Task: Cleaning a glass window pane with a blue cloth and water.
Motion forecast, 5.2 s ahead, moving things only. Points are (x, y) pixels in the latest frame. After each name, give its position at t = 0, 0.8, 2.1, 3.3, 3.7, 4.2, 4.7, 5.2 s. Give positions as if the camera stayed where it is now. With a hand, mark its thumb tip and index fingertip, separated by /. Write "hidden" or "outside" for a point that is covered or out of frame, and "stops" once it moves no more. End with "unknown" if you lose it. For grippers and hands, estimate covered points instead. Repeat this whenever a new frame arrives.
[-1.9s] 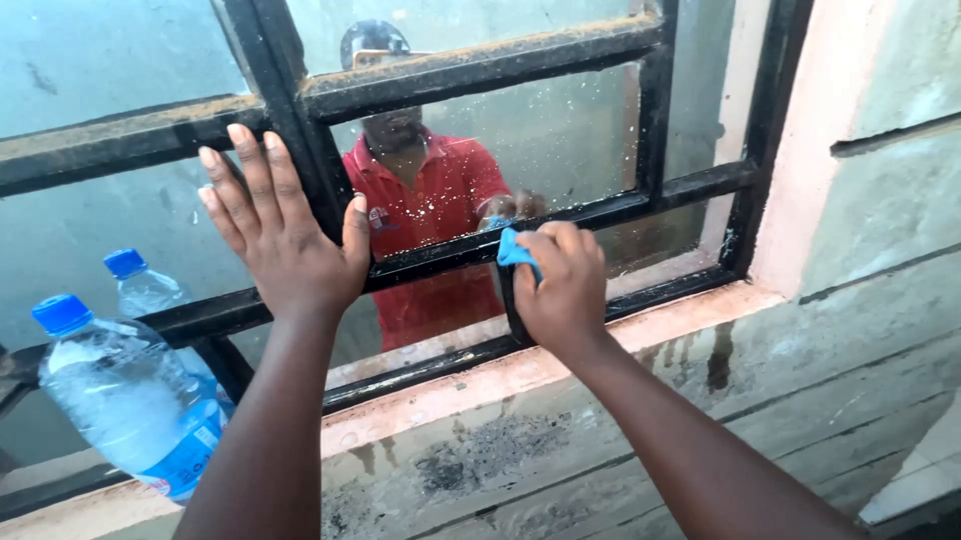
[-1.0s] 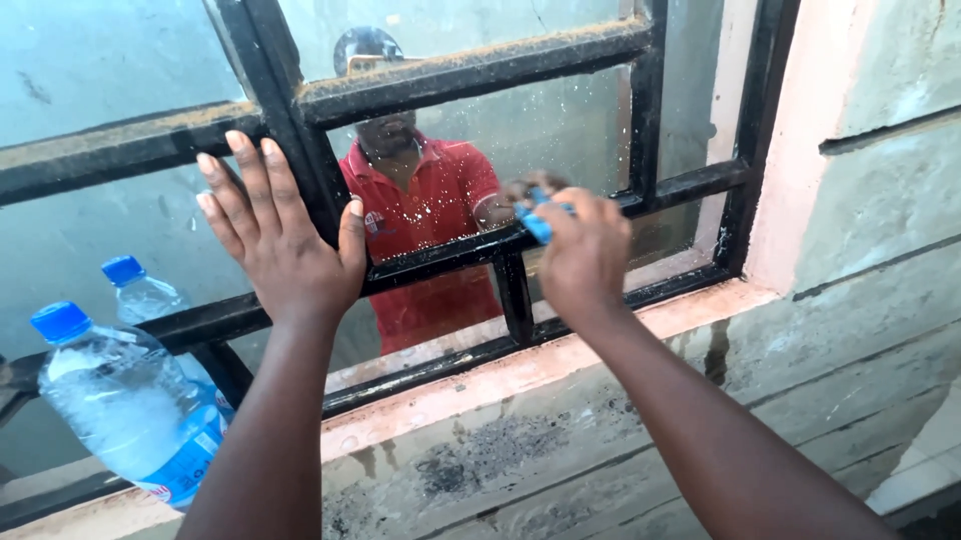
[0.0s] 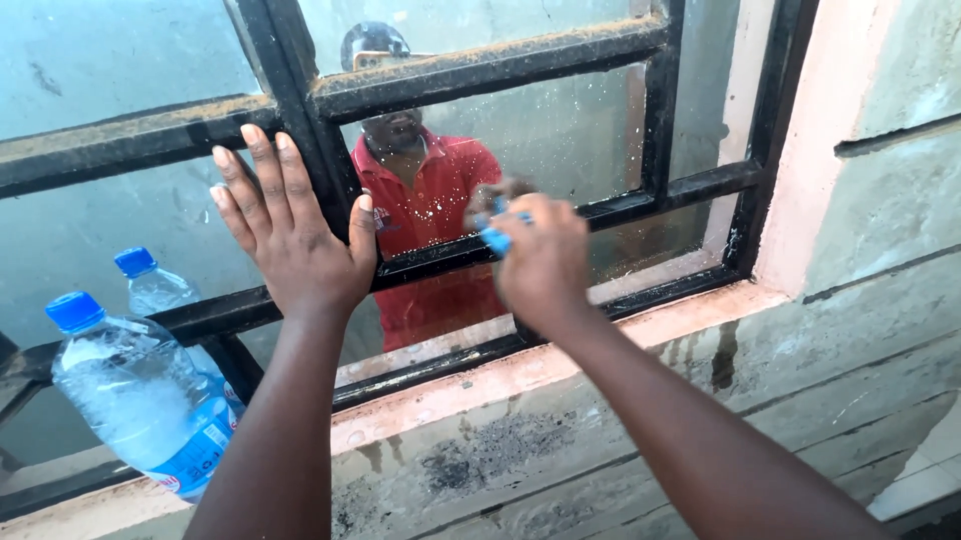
blue cloth: (497, 237) (460, 241) (451, 263) (597, 218) (574, 226) (553, 207) (484, 215) (423, 190)
left hand: (364, 198)/(278, 140) (329, 192)/(278, 139) (326, 187)/(286, 129) (486, 167)/(440, 110) (487, 171)/(447, 115) (490, 177)/(447, 119) (495, 214)/(469, 190) (425, 218)/(418, 198)
right hand: (517, 239)/(501, 227) (479, 245)/(464, 229) (467, 273)/(453, 251) (620, 233)/(601, 213) (597, 234)/(572, 216) (574, 222)/(562, 196) (494, 212)/(486, 202) (567, 195)/(582, 206)

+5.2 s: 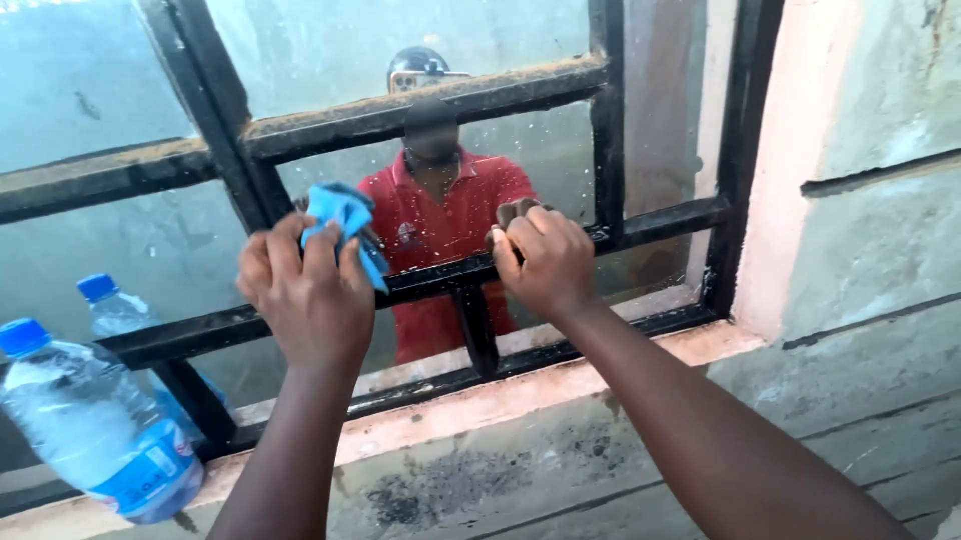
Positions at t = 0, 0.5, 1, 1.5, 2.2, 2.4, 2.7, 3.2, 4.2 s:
blue cloth: (342, 222) (321, 190) (317, 192) (324, 196) (403, 252) (379, 221) (386, 222) (411, 177) (494, 130)
left hand: (346, 248)/(334, 230) (324, 213)/(309, 188) (324, 209)/(305, 194) (328, 207)/(311, 196) (402, 269)/(399, 250) (372, 237)/(373, 215) (392, 239)/(384, 219) (416, 191)/(402, 171) (486, 139)/(472, 126)
right hand: (498, 232)/(514, 242) (501, 231)/(519, 243) (498, 232)/(519, 246) (503, 232)/(522, 245) (503, 239)/(520, 244) (548, 211)/(551, 189) (535, 233)/(562, 174) (530, 245)/(561, 182) (599, 247)/(666, 173)

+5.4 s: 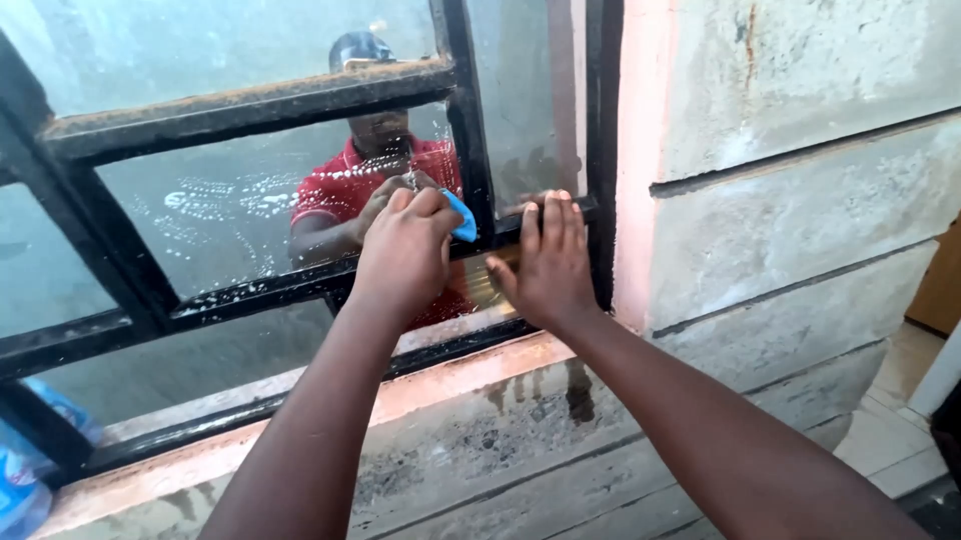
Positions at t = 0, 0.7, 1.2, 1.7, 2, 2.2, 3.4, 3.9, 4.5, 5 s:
blue cloth: (458, 216) (436, 220) (376, 200) (361, 169) (402, 199) (384, 147) (134, 211) (188, 274) (233, 234) (256, 211)
left hand: (444, 239)/(459, 227) (412, 244)/(435, 234) (369, 221)/(379, 199) (358, 186)/(357, 164) (400, 214)/(399, 192) (384, 162)/(380, 141) (129, 225)/(110, 203) (184, 280)/(168, 276) (224, 233)/(206, 227) (252, 222)/(244, 212)
right hand: (490, 261)/(535, 204) (521, 229)/(537, 225) (492, 206)/(520, 211) (493, 211)/(517, 211) (495, 212)/(519, 215) (498, 210)/(520, 213) (493, 217)/(514, 220) (501, 217)/(518, 218) (504, 221)/(517, 222) (509, 221)/(519, 214)

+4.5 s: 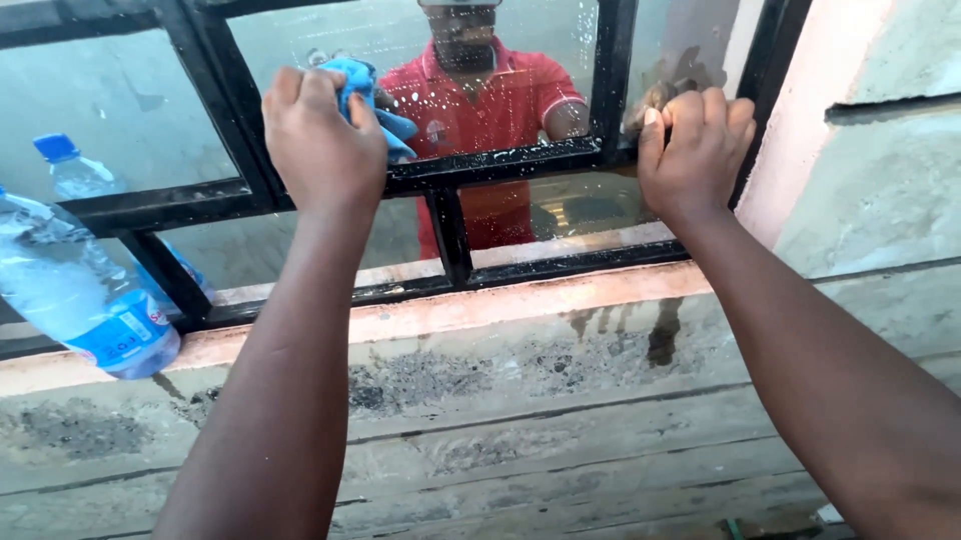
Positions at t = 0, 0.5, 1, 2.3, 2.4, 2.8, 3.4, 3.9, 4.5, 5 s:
blue cloth: (362, 99) (387, 75) (404, 65) (489, 38) (501, 18) (568, 60) (606, 42) (444, 121) (383, 131) (339, 133)
left hand: (353, 97)/(336, 87) (382, 88)/(376, 74) (393, 82)/(385, 67) (487, 42)/(474, 25) (498, 21)/(483, 3) (557, 69)/(552, 52) (599, 49)/(588, 34) (435, 125)/(423, 115) (369, 134)/(359, 129) (319, 130)/(301, 133)

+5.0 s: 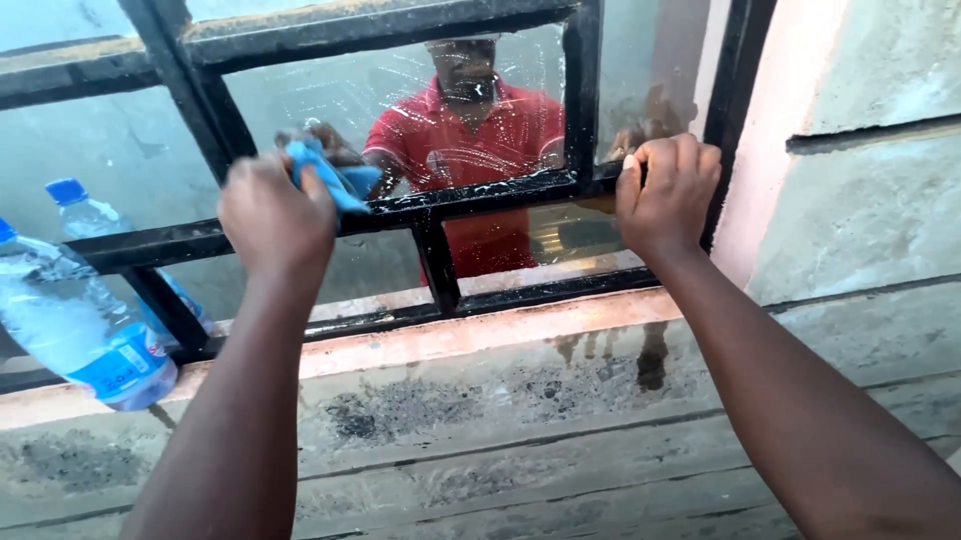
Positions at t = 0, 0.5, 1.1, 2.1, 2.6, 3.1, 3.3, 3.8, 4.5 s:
blue cloth: (327, 171) (303, 166) (279, 116) (426, 66) (567, 51) (578, 115) (578, 159) (392, 175) (312, 152)
left hand: (308, 169)/(292, 172) (286, 161)/(269, 159) (254, 113)/(235, 116) (407, 60)/(389, 63) (558, 39)/(532, 35) (572, 107)/(548, 97) (572, 150)/(547, 144) (378, 179)/(361, 181) (294, 149)/(277, 151)

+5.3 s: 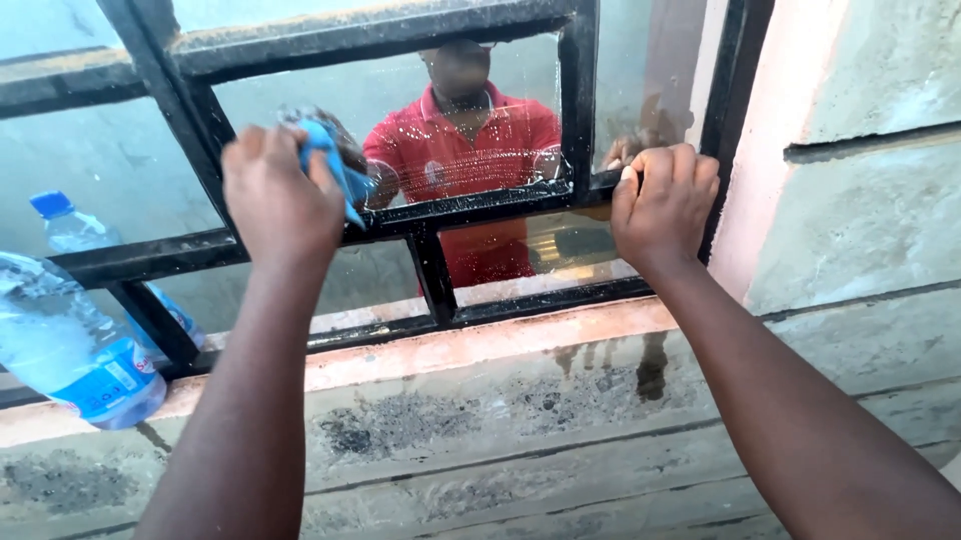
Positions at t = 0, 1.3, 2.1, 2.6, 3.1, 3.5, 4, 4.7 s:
blue cloth: (329, 162) (400, 266) (402, 277) (340, 180) (349, 188) (325, 209) (303, 214) (299, 230)
left hand: (315, 158)/(301, 147) (401, 267)/(394, 256) (396, 272)/(388, 260) (330, 179)/(318, 167) (333, 185)/(318, 174) (303, 200)/(286, 188) (276, 205)/(261, 191) (288, 235)/(269, 213)

